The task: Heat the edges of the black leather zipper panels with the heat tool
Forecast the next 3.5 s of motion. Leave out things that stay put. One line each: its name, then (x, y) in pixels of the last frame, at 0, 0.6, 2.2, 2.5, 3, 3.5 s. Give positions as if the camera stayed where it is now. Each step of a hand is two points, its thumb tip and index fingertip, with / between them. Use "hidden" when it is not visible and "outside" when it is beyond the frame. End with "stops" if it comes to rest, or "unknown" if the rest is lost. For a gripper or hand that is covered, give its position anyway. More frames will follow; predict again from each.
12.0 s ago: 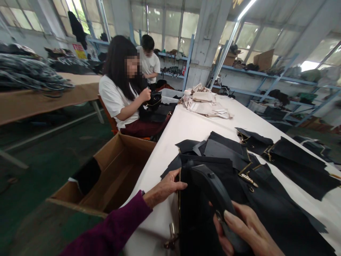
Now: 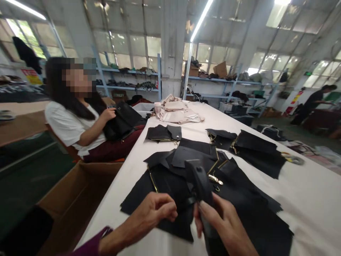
black handheld heat tool: (205, 199) (155, 245) hidden (206, 234) (168, 237) (159, 244)
black leather zipper panel: (251, 206) (251, 206) (243, 229) (239, 233) (264, 227) (222, 236)
left hand: (175, 197)/(177, 206) (156, 228)/(158, 214) unknown
right hand: (191, 197)/(189, 210) (162, 207)/(159, 198) (224, 202)/(219, 200) (221, 200)/(215, 196) (298, 194)/(286, 180) (227, 195)/(222, 177)

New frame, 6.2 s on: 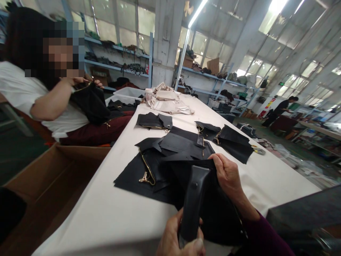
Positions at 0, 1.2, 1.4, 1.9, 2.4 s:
black handheld heat tool: hidden (172, 202) (165, 200) (162, 204) (158, 208)
black leather zipper panel: (210, 199) (211, 204) (214, 177) (241, 142) (207, 180)
right hand: (214, 156)/(209, 163) (223, 159)/(217, 166) (249, 140)/(244, 148) (320, 92)/(309, 100) (190, 224)/(182, 217)

